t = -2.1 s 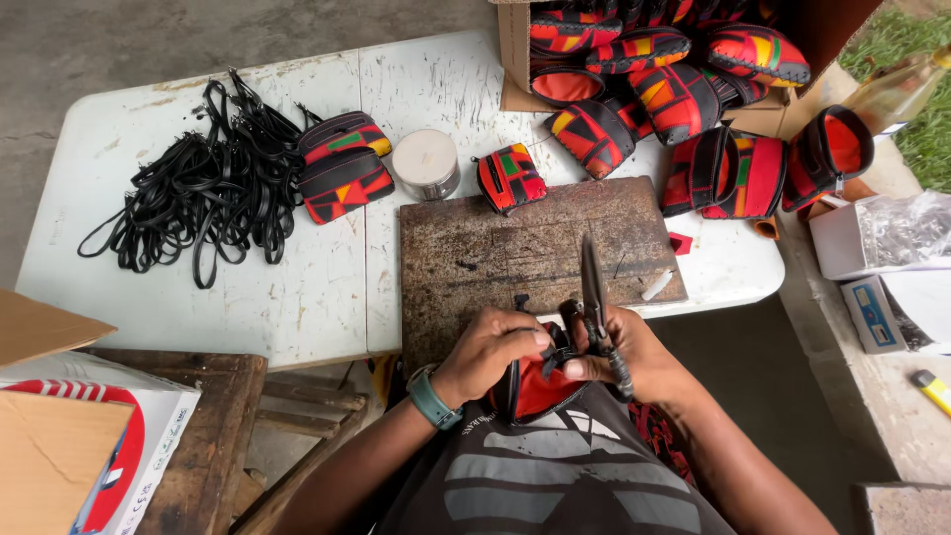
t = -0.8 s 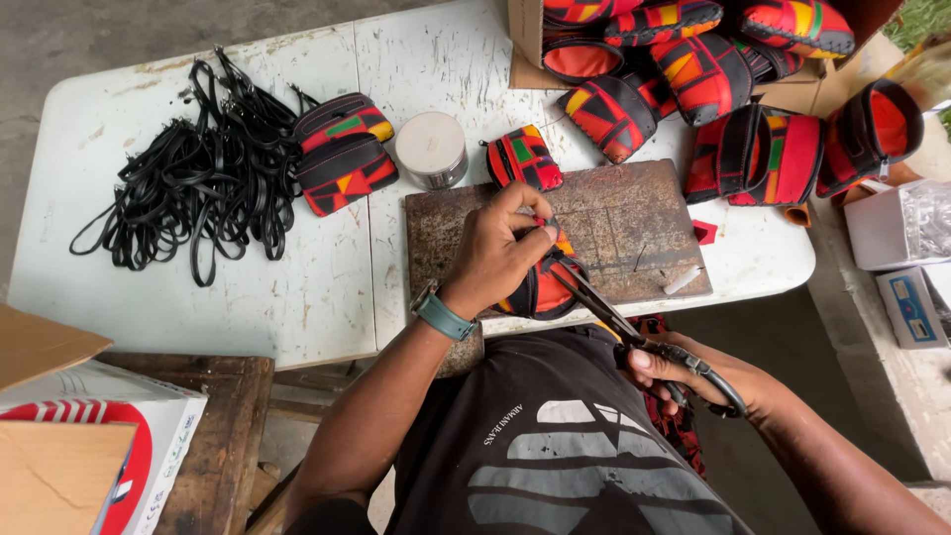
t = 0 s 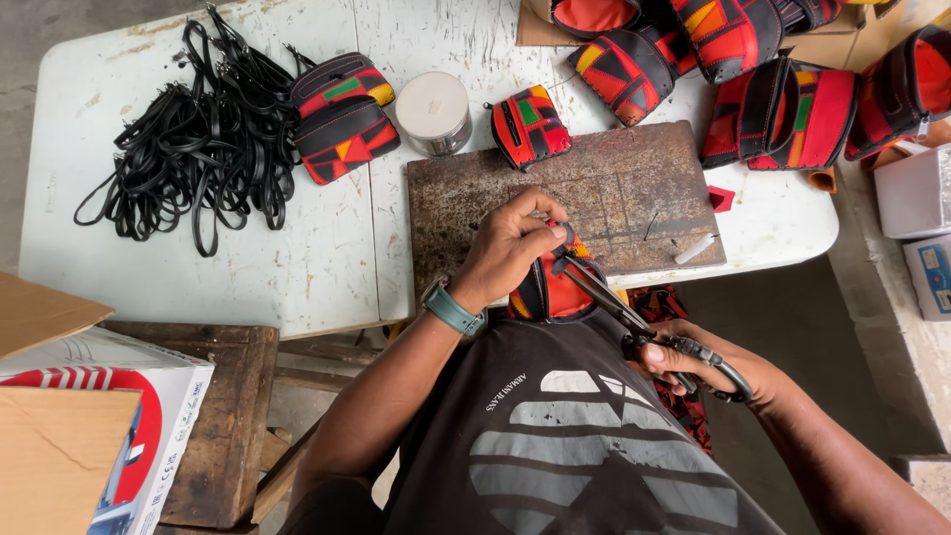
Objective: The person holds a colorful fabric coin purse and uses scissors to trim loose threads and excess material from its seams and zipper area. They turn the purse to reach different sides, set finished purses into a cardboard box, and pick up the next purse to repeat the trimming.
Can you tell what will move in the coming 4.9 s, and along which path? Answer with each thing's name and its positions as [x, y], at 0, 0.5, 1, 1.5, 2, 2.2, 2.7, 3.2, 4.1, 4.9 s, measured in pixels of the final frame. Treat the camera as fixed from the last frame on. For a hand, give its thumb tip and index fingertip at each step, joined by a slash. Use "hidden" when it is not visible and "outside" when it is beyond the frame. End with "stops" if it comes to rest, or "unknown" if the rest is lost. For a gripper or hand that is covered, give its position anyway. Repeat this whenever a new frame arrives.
large metal scissors with black handles: [642, 327] [652, 346] [662, 339] [686, 342] [644, 301] [570, 295] [570, 342] [657, 301] [645, 321] [629, 305]
red and black patterned coin purse: [553, 285] [562, 306] [578, 306] [581, 300] [575, 304] [580, 319] [576, 352] [597, 369] [600, 372] [594, 356]
left hand: [561, 230]/[560, 221] [576, 249]/[579, 244] [595, 250]/[596, 249] [597, 242]/[597, 237] [576, 241]/[571, 236] [578, 248]/[576, 240] [583, 305]/[588, 307] [600, 319]/[613, 323] [599, 336]/[588, 326] [597, 297]/[601, 292]
right hand: [646, 351]/[657, 371] [662, 369]/[669, 386] [670, 359]/[683, 386] [696, 364]/[712, 392] [625, 319]/[652, 304] [611, 308]/[617, 284] [597, 354]/[608, 306] [617, 362]/[639, 342] [630, 354]/[648, 337] [613, 333]/[634, 310]

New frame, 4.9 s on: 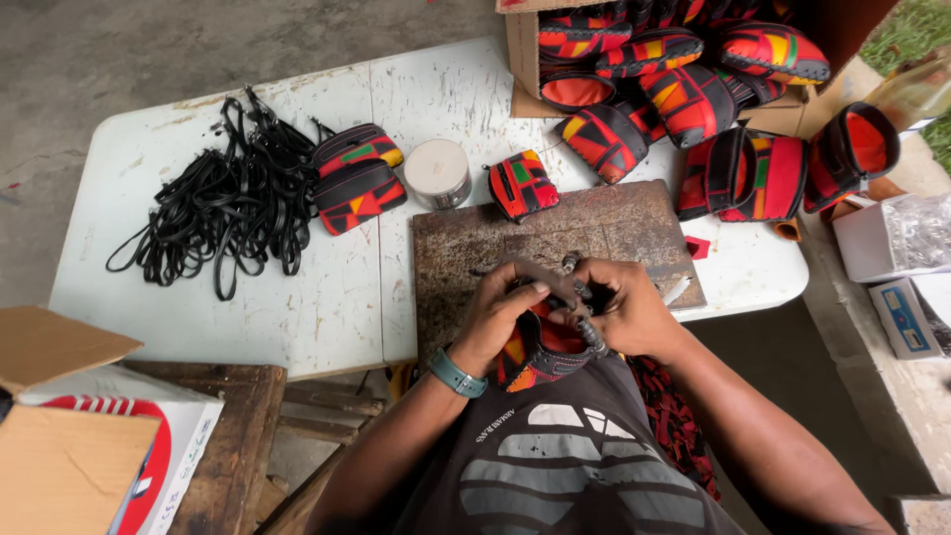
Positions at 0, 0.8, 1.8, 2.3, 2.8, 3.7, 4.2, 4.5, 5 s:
large metal scissors with black handles: [569, 294] [632, 348] [625, 375] [621, 377] [638, 287] [653, 236] [641, 228] [628, 251] [610, 276]
red and black patterned coin purse: [541, 345] [538, 320] [546, 347] [544, 335] [566, 274] [567, 243] [563, 263] [572, 268] [570, 344]
left hand: [543, 290]/[547, 286] [543, 275]/[545, 259] [551, 299]/[550, 294] [557, 283]/[557, 277] [528, 236]/[528, 217] [505, 220]/[525, 222] [545, 243]/[549, 212] [541, 277]/[531, 253] [556, 305]/[560, 297]
right hand: [556, 321]/[573, 298] [635, 370]/[646, 394] [632, 404]/[641, 406] [613, 412]/[647, 427] [613, 334]/[595, 313] [591, 284]/[615, 268] [587, 278]/[605, 245] [575, 291]/[615, 261] [591, 318]/[595, 305]

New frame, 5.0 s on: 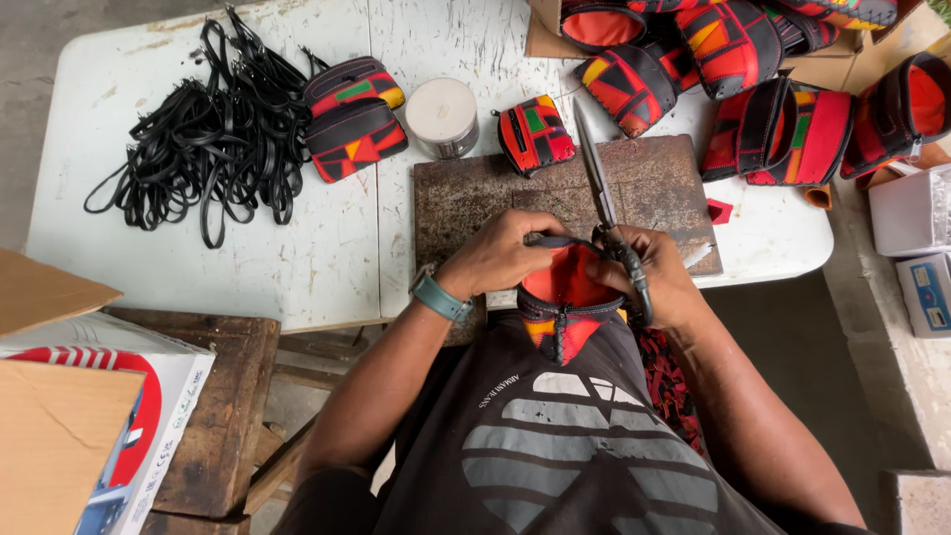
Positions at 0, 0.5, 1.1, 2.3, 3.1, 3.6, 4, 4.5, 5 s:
large metal scissors with black handles: [611, 230] [593, 248] [596, 293] [662, 302] [640, 327] [642, 339] [512, 264] [662, 271] [539, 224]
red and black patterned coin purse: [566, 297] [556, 328] [556, 334] [531, 289] [526, 288] [525, 270] [527, 282] [553, 248] [547, 271]
left hand: [554, 258]/[558, 250] [542, 303]/[578, 261] [541, 304]/[549, 300] [512, 238]/[523, 248] [530, 226]/[539, 237] [518, 207]/[527, 226] [526, 201]/[520, 225] [532, 194]/[554, 197] [545, 201]/[567, 212]
right hand: [589, 272]/[593, 259] [583, 307]/[583, 287] [587, 320]/[595, 301] [664, 360]/[658, 355] [617, 349]/[670, 365] [621, 385]/[663, 375] [561, 261]/[559, 237] [632, 311]/[660, 295] [563, 235]/[580, 209]

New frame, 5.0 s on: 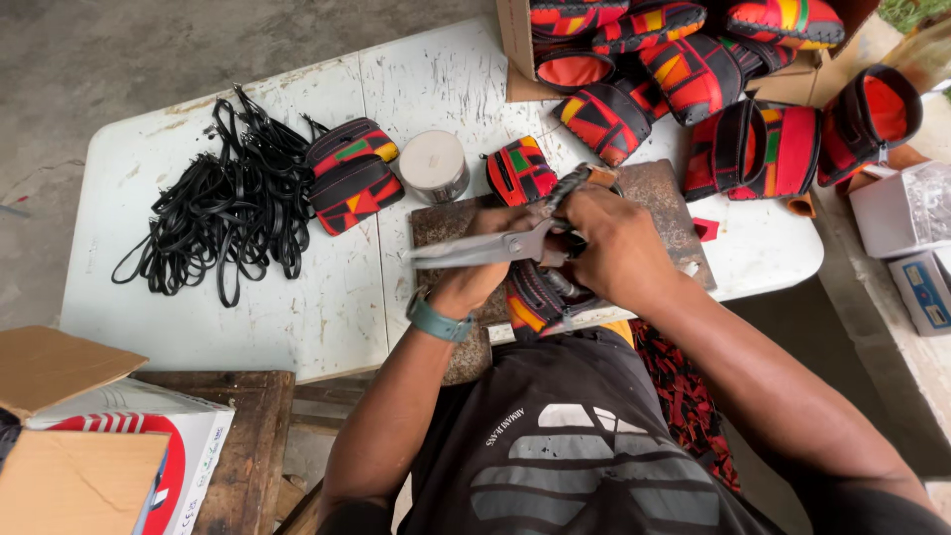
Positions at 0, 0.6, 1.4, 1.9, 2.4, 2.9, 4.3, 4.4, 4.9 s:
large metal scissors with black handles: [528, 242] [673, 187] [624, 331] [812, 211] outside [882, 136] [588, 251] [596, 251] [581, 233]
red and black patterned coin purse: [541, 290] [559, 290] [551, 306] [690, 310] [944, 100] [793, 131] [827, 94] stops
red and black patterned coin purse: [520, 172] [520, 172] [520, 172] [520, 172] [519, 174] [518, 175] [548, 314] [542, 320] [561, 326]
left hand: [531, 217]/[555, 226] [573, 246]/[560, 245] [566, 261]/[565, 263] [756, 290]/[757, 268] outside [535, 237]/[530, 170] [542, 277]/[549, 251] [535, 269]/[540, 273] [557, 250]/[570, 271]
right hand: [555, 252]/[569, 222] [610, 241]/[640, 237] [601, 354]/[621, 364] [728, 268]/[703, 225] outside [841, 145]/[857, 158] [580, 289]/[592, 270] [580, 291]/[593, 268] [572, 268]/[584, 238]

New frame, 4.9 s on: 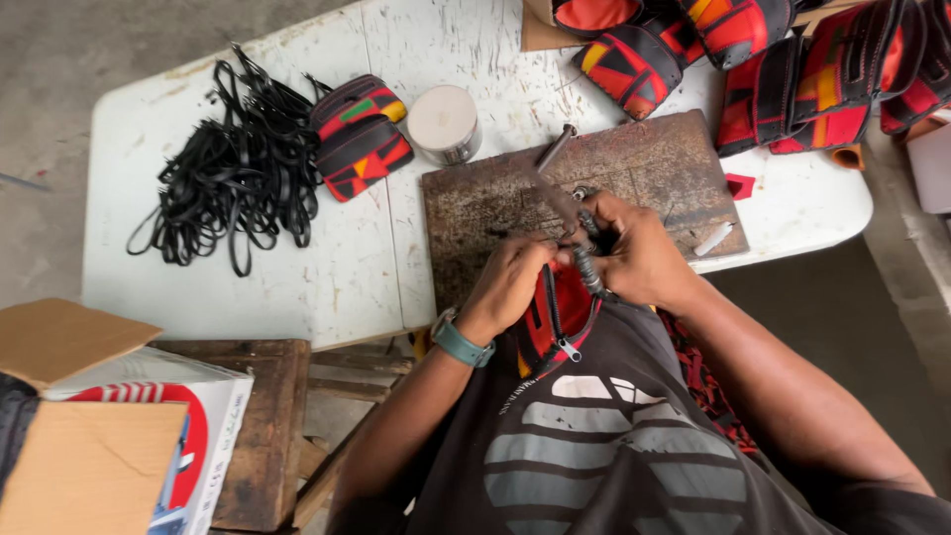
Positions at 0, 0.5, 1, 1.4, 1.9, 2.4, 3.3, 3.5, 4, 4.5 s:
large metal scissors with black handles: [574, 226] [610, 230] [583, 237] [591, 215] [607, 212] [703, 291] [692, 340] [717, 296] [615, 217] [640, 275]
red and black patterned coin purse: [554, 318] [562, 349] [552, 360] [552, 360] [554, 363] [556, 359] [568, 356] [577, 359] [560, 274] [558, 330]
left hand: [549, 244]/[563, 264] [545, 275]/[547, 288] [531, 290]/[537, 276] [542, 290]/[539, 266] [547, 298]/[550, 282] [553, 307]/[586, 271] [569, 307]/[598, 257] [591, 311]/[592, 241] [558, 302]/[525, 215] [560, 305]/[556, 267]
right hand: [564, 262]/[577, 231] [586, 306]/[589, 257] [565, 291]/[580, 264] [570, 302]/[584, 260] [584, 283]/[595, 256] [695, 340]/[703, 342] [677, 378]/[686, 369] [672, 338]/[685, 307] [585, 273]/[601, 256] [597, 302]/[611, 283]

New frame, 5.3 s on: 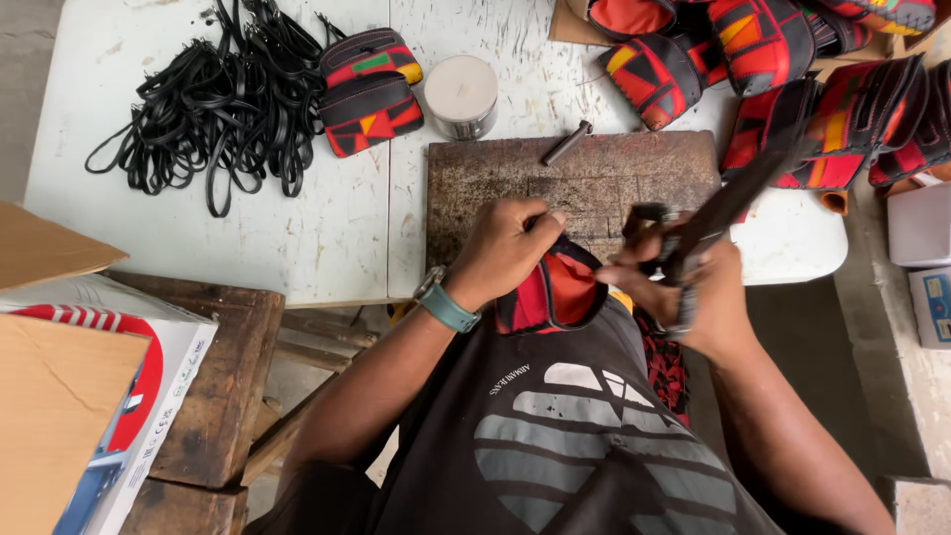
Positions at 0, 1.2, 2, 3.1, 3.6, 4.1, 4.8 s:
large metal scissors with black handles: [695, 238] [665, 328] [653, 321] [788, 247] outside [894, 249] [942, 260]
red and black patterned coin purse: [551, 288] [550, 278] [555, 284] [717, 176] [879, 220] [846, 200] [846, 200]
red and black patterned coin purse: [762, 42] [762, 42] [762, 42] [762, 42] [762, 42] outside outside
left hand: [558, 218]/[536, 240] [572, 228]/[575, 227] [579, 228]/[553, 240] [767, 113]/[741, 60] [703, 80]/[683, 7] [771, 96]/[814, 8] outside
right hand: [614, 277]/[651, 261] [651, 359]/[667, 364] [635, 346]/[669, 357] [700, 301]/[741, 239] [886, 261]/[895, 271] [859, 241]/[861, 253] [899, 256]/[903, 265]

